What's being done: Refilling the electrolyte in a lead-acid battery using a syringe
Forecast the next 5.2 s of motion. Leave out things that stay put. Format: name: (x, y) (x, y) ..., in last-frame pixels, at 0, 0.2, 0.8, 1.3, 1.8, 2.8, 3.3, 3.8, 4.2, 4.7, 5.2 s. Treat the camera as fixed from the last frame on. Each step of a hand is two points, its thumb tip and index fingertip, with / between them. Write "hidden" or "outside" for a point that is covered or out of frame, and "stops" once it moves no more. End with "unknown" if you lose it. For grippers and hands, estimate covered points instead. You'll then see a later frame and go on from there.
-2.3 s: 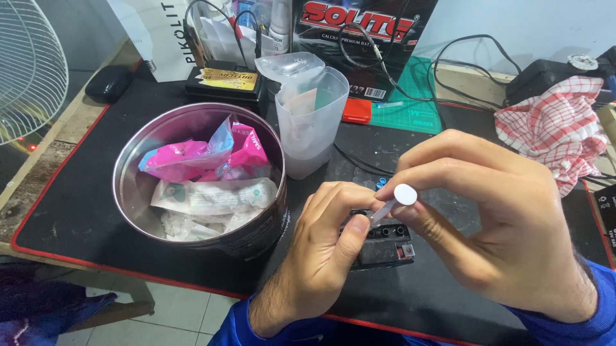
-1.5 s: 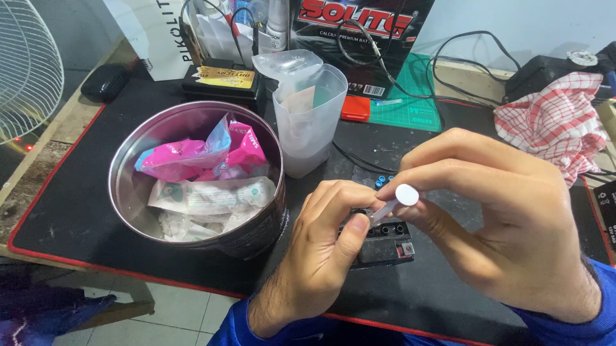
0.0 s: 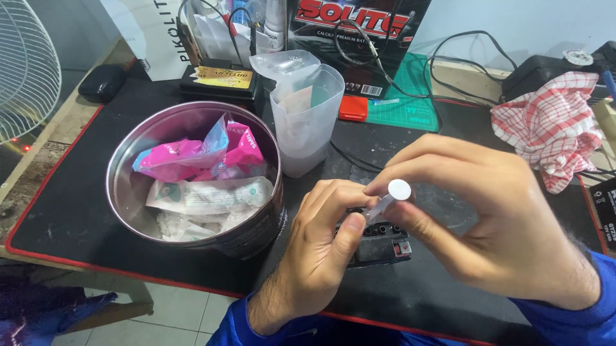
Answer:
clear plastic syringe with blue tip: (382, 205) (385, 205) (370, 212) (375, 213) stops
left hand: (356, 219)/(378, 207) (358, 220)/(377, 211) (341, 236)/(355, 196) (371, 279)/(331, 197) (365, 271)/(334, 198) stops
right hand: (390, 203)/(375, 196) (385, 203)/(378, 207) (386, 201)/(371, 204) (373, 236)/(366, 212) (365, 225)/(363, 215) (366, 226)/(368, 215) (367, 226)/(367, 221) (366, 224)/(364, 225) (365, 233)/(360, 215) (362, 234)/(355, 211) (373, 233)/(361, 214)

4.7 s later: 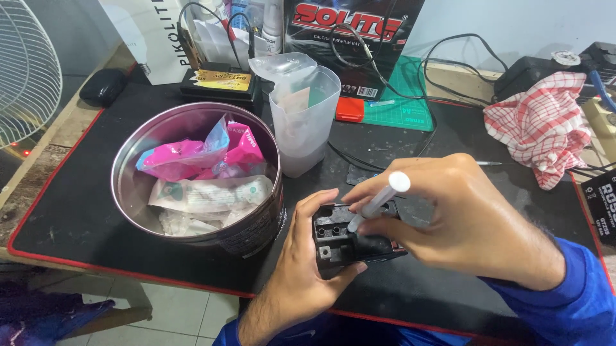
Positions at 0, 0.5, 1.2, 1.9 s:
clear plastic syringe with blue tip: (372, 207) (372, 207) (381, 194) (457, 96)
left hand: (364, 263)/(332, 196) (362, 265)/(332, 195) (362, 264)/(333, 195) (355, 280)/(308, 201)
right hand: (357, 226)/(351, 204) (369, 224)/(357, 207) (371, 207)/(374, 206) (492, 78)/(481, 71)

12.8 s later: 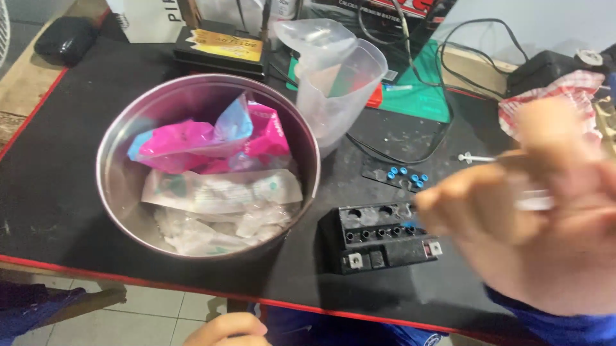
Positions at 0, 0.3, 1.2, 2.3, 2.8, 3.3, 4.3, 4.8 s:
clear plastic syringe with blue tip: (491, 210) (453, 217) (409, 226) (401, 230) (396, 230) (389, 228) (387, 232) (394, 217)
right hand: (609, 164)/(556, 194) (500, 204)/(460, 214) (428, 216)/(410, 230) unknown

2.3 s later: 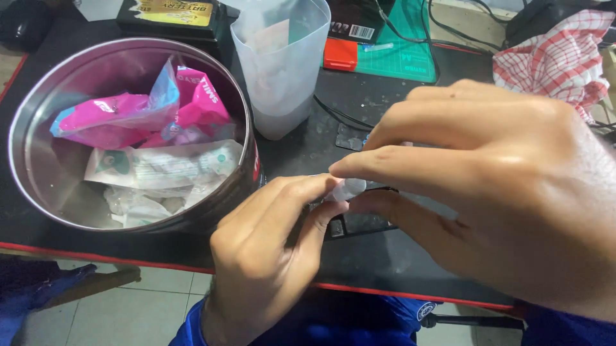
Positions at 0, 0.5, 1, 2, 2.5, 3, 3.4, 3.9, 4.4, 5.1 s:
clear plastic syringe with blue tip: (343, 192) (334, 192) (332, 192) (322, 195) (342, 180) (339, 182) (341, 182) (333, 185) (329, 184) (340, 184)
left hand: (337, 193)/(334, 187) (326, 192)/(329, 183) (322, 198)/(325, 187) (321, 192)/(331, 192) (328, 191)/(334, 186) (328, 194)/(333, 188) (331, 195)/(337, 188) (329, 196)/(334, 187) (323, 197)/(326, 180) (304, 231)/(349, 200)

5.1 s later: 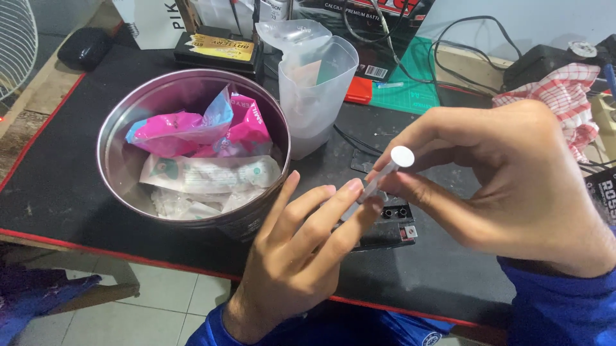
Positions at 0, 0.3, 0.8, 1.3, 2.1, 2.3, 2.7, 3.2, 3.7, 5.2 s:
clear plastic syringe with blue tip: (370, 191) (371, 194) (375, 193) (374, 194) (375, 188) (382, 184) (458, 152) (320, 93) (270, 93) (193, 102)
left hand: (336, 230)/(374, 207) (342, 228)/(379, 208) (356, 227)/(380, 211) (346, 226)/(378, 211) (334, 244)/(356, 215) (334, 253)/(335, 228) (305, 267)/(300, 255) (292, 256)/(294, 243) (287, 247)/(293, 239) (309, 248)/(307, 239)
right hand: (384, 172)/(390, 173) (383, 173)/(394, 178) (392, 175)/(408, 182) (388, 175)/(408, 179) (373, 187)/(370, 191) (389, 170)/(375, 181) (564, 105)/(503, 157) (406, 14)/(431, 74) (246, 88)/(310, 116) (214, 83)/(201, 96)

